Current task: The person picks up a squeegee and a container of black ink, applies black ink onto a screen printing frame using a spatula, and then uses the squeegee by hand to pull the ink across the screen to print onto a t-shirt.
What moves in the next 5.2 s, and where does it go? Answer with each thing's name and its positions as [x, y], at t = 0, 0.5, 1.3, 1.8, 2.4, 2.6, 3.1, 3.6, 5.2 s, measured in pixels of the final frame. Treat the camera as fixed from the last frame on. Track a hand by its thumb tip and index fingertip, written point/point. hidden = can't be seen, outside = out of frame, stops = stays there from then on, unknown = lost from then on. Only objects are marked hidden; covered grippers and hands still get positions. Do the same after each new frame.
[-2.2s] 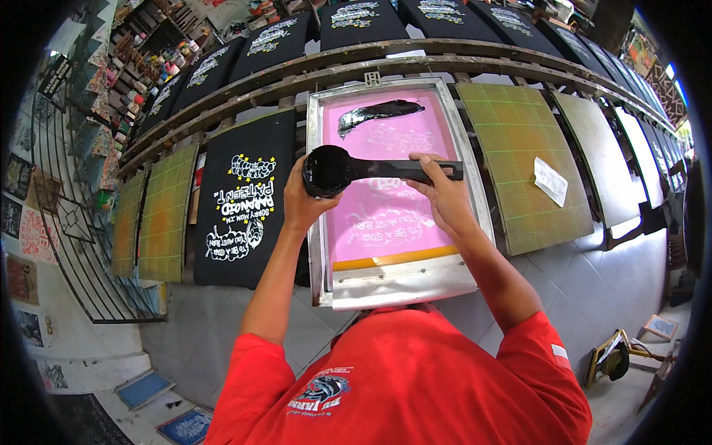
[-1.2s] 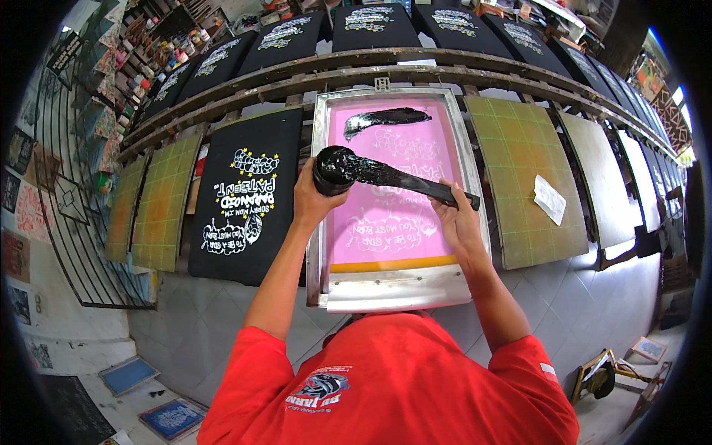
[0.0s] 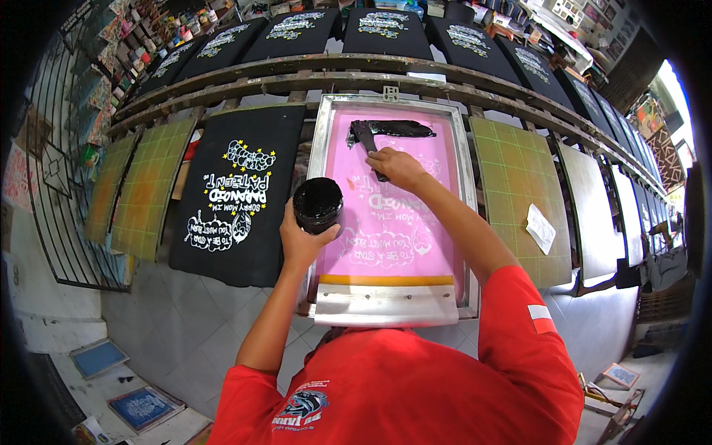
black ink container: [318, 206] [302, 213] [311, 212] [313, 213] [316, 213] [318, 210] [331, 196] [313, 215] [204, 134]
long black spatula: [370, 148] [378, 142] [422, 139] [372, 155] [371, 178] [372, 184] [436, 173] [327, 246] [185, 137]
left hand: [337, 226]/[308, 195] [324, 235]/[292, 203] [328, 231]/[299, 200] [331, 232]/[303, 201] [334, 229]/[304, 198] [334, 227]/[305, 196] [346, 216]/[317, 184] [331, 236]/[293, 199] [218, 143]/[203, 137]
right hand: [380, 169]/[370, 160] [387, 165]/[382, 160] [425, 154]/[415, 141] [376, 175]/[368, 169] [376, 215]/[367, 206] [376, 216]/[368, 204] [483, 180]/[472, 176] [354, 194]/[355, 184] [360, 393]/[369, 387]

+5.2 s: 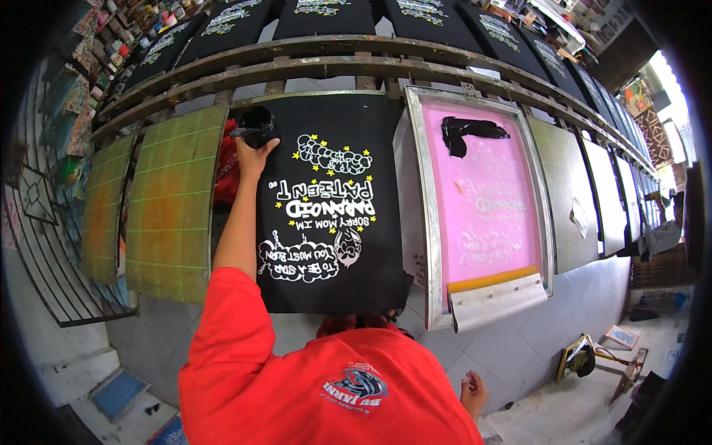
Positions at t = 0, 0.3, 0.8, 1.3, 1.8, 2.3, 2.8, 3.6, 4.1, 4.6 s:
pink screen printing frame: [485, 198] [485, 198] [485, 198] [485, 198] [485, 198] [485, 198] [485, 198] [480, 205] [473, 205] [468, 201]
left hand: [276, 137]/[250, 130] [199, 208]/[248, 173] [295, 249]/[252, 223] [279, 254]/[241, 226] [286, 300]/[247, 263] [297, 310]/[254, 274] [365, 338]/[348, 300] [409, 287]/[403, 285] [412, 289]/[407, 287] [408, 285]/[401, 283]
right hand: [466, 381]/[470, 373] [487, 362]/[487, 356] [501, 335]/[497, 332] [442, 337]/[439, 315] [353, 295]/[380, 259] [354, 309]/[379, 270] [442, 326]/[446, 295] [550, 280]/[542, 272] [544, 280]/[538, 274] [541, 274]/[534, 268]

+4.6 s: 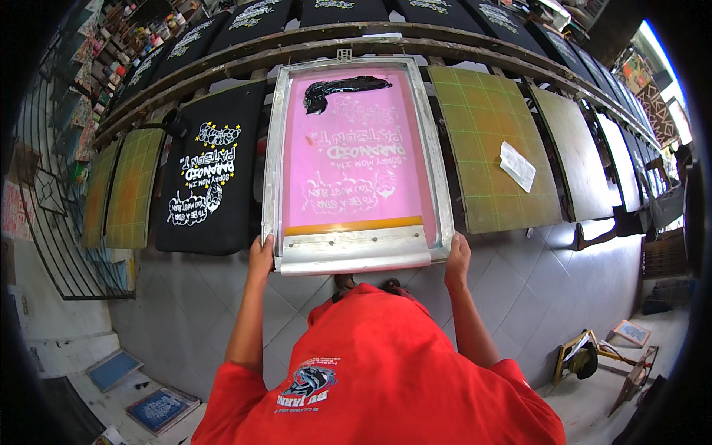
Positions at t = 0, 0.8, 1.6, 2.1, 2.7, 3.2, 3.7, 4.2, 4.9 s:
aluminum squeegee with yellow blade: [354, 246] [352, 249] [354, 226] [349, 73] [345, 73] [355, 71] [350, 73] [346, 74] [349, 85]
left hand: [270, 235]/[272, 236] [273, 235]/[275, 237] [296, 233]/[292, 209] [299, 81]/[300, 74] [298, 76]/[299, 69] [314, 86]/[315, 75] [304, 80]/[306, 74] [299, 82]/[303, 76] [302, 91]/[304, 83]
right hand: [457, 236]/[448, 231] [414, 274]/[410, 249] [418, 238]/[416, 219] [400, 79]/[400, 70] [388, 78]/[386, 67] [400, 65]/[399, 57] [394, 76]/[392, 70] [391, 78]/[390, 70] [396, 86]/[392, 78]

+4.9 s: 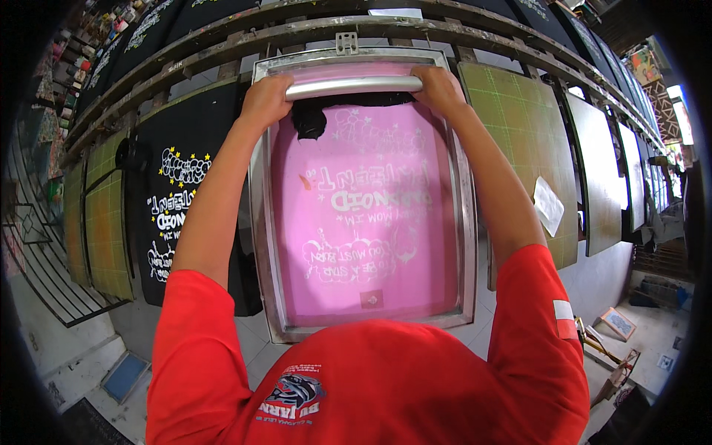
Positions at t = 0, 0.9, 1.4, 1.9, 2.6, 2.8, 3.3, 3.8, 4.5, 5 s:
aluminum squeegee with yellow blade: [354, 87] [372, 303] [370, 297] [364, 246] [353, 83] [365, 96] [373, 317] [368, 312] [367, 275] [360, 155]
left hand: [287, 99]/[289, 87] [305, 322]/[303, 317] [296, 315]/[300, 309] [294, 263]/[301, 253] [290, 99]/[290, 85] [289, 117]/[288, 102] [305, 337]/[308, 328] [305, 332]/[309, 328] [299, 294]/[304, 285] [290, 170]/[295, 162]
right hand: [419, 92]/[413, 81] [440, 311]/[438, 304] [442, 304]/[439, 295] [439, 250]/[434, 241] [419, 92]/[419, 79] [436, 109]/[438, 95] [442, 322]/[441, 315] [436, 320]/[432, 313] [440, 278]/[435, 271] [430, 158]/[427, 148]

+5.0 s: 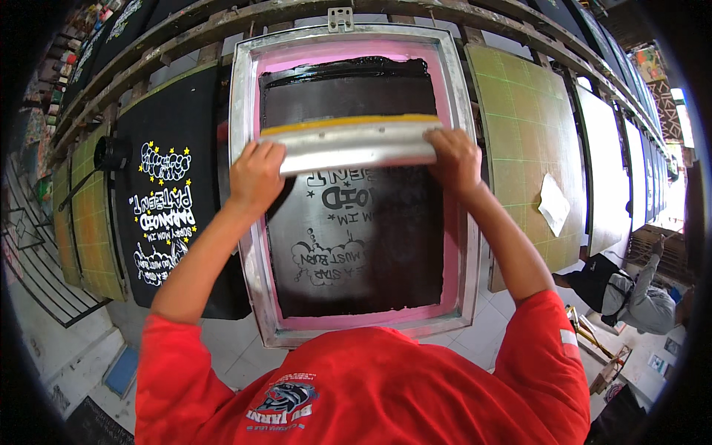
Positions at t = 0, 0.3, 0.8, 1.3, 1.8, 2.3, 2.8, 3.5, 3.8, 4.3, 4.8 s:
aluminum squeegee with yellow blade: [354, 145] [346, 58] [361, 77] [366, 331] [365, 323] [366, 323] [72, 260] stops
pink screen printing frame: [353, 182] [353, 182] [353, 182] [353, 182] [353, 182] [353, 182] [351, 184] [356, 276] [344, 359] [289, 433] [219, 428]
left hand: [275, 164]/[280, 155] [276, 78]/[274, 64] [268, 102]/[268, 84] [296, 339]/[303, 332] [316, 340]/[308, 332] [318, 341]/[305, 329] [254, 290]/[255, 285] [274, 392]/[273, 380] [306, 442]/[302, 433] outside outside/[254, 440]
right hand: [433, 150]/[429, 139] [418, 70]/[421, 54] [449, 95]/[446, 77] [441, 323]/[437, 319] [414, 331]/[427, 319] [412, 337]/[429, 316] [476, 275]/[467, 280] [493, 345]/[487, 340] [481, 384]/[477, 378] [391, 424]/[393, 414] [277, 432]/[283, 422]

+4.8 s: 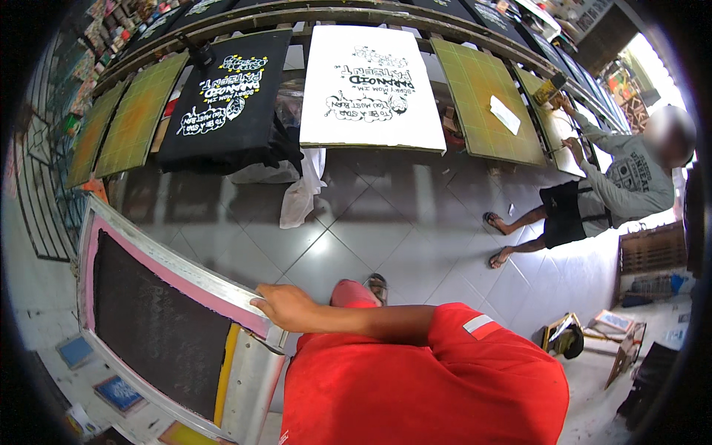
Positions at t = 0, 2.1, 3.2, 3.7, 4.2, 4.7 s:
pink screen printing frame: [169, 328] [125, 120] [113, 123] [96, 123] stops
left hand: [204, 402]/[208, 401] [81, 169]/[85, 175] [79, 166]/[81, 170] [64, 141]/[67, 137] [121, 199]/[127, 196] [213, 200]/[210, 212]
right hand: [253, 301]/[264, 299] [129, 149]/[133, 154] [100, 153]/[107, 157] [135, 215]/[142, 218] [42, 201]/[45, 198] [37, 163]/[39, 123]

